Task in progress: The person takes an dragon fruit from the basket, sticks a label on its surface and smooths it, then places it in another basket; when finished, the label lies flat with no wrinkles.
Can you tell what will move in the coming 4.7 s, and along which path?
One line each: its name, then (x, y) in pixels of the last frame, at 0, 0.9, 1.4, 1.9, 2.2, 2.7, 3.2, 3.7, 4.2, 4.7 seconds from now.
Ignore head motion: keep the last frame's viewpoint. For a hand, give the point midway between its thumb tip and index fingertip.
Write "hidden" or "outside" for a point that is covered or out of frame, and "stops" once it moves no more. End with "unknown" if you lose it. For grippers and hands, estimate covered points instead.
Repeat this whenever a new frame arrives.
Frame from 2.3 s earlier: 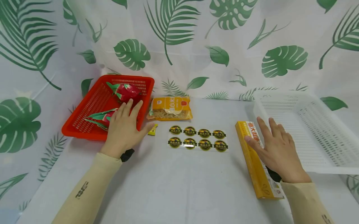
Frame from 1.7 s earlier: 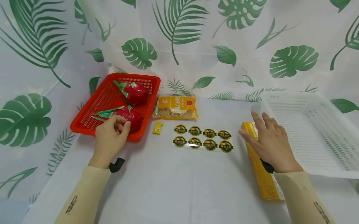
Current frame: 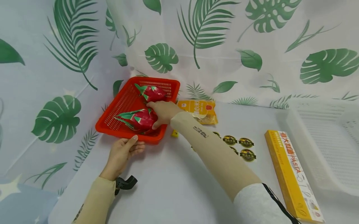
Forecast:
large dragon fruit with long green leaves: (141, 120) (135, 121) (133, 121) (132, 117) (134, 117) (156, 120) (185, 136) (209, 158) (227, 174) (233, 182)
right hand: (156, 117) (153, 124) (151, 124) (149, 121) (150, 119) (169, 122) (196, 138) (220, 159) (240, 175) (246, 185)

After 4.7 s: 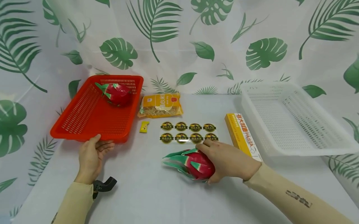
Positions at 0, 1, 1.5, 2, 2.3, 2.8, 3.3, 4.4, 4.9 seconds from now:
round gold and black label sticker: (167, 126) (167, 126) (167, 126) (167, 126) (167, 126) (167, 126) (166, 125) (168, 125) (175, 123)
left hand: (111, 136) (136, 141) (165, 133) (171, 128) stops
right hand: (207, 165) (205, 162) (210, 146) (199, 126) (187, 123) (181, 123) (174, 124) (175, 122) (183, 120)

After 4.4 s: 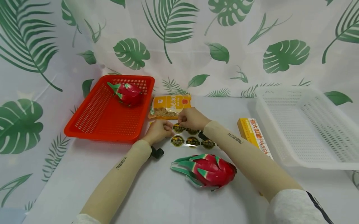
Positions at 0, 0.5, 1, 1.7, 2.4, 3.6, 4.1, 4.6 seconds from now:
large dragon fruit with long green leaves: (209, 171) (209, 171) (209, 171) (209, 171) (209, 171) (209, 171) (219, 169) (218, 168)
round gold and black label sticker: (178, 128) (187, 126) (195, 132) (214, 145) (223, 161) (225, 176) stops
left hand: (180, 131) (180, 131) (187, 129) (216, 151) (222, 164) (222, 179) stops
right hand: (186, 125) (195, 124) (205, 129) (222, 145) (233, 158) (239, 179) stops

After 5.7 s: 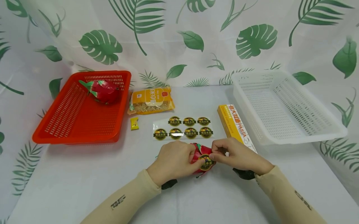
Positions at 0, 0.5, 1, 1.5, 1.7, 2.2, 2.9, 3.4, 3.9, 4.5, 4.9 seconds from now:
large dragon fruit with long green leaves: (200, 157) (200, 157) (200, 158) (200, 160) (197, 160) (199, 161) (210, 154) (234, 123) (257, 102) (287, 95) (290, 97)
round gold and black label sticker: (205, 162) (204, 162) (204, 163) (205, 162) (206, 163) (205, 164) (214, 156) (239, 122) (264, 100) (297, 95) (296, 98)
left hand: (202, 161) (206, 165) (202, 166) (201, 162) (205, 154) (205, 158) (214, 151) (236, 121) (261, 100) (293, 94) (294, 99)
right hand: (219, 158) (219, 161) (220, 162) (229, 155) (246, 150) (289, 148) (322, 139) stops

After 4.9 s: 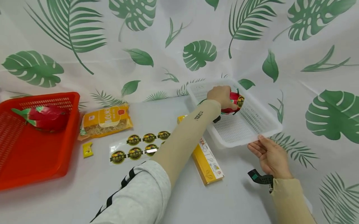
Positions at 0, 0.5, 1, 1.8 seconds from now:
large dragon fruit with long green leaves: (232, 102) (232, 109) (229, 104) (223, 105)
round gold and black label sticker: (240, 101) (240, 109) (235, 100) (235, 101)
left hand: (239, 103) (239, 108) (231, 102) (227, 98)

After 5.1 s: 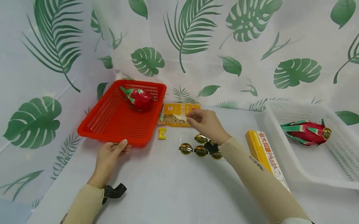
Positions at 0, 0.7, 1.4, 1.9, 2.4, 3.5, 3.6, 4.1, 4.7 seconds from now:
dragon fruit with short green leaves: (140, 100) (138, 99) (135, 98) (134, 99) (134, 99) (158, 102) (162, 105) (181, 127) (199, 155)
right hand: (192, 119) (148, 100) (146, 101) (144, 103) (143, 102) (167, 103) (171, 105) (190, 128) (207, 155)

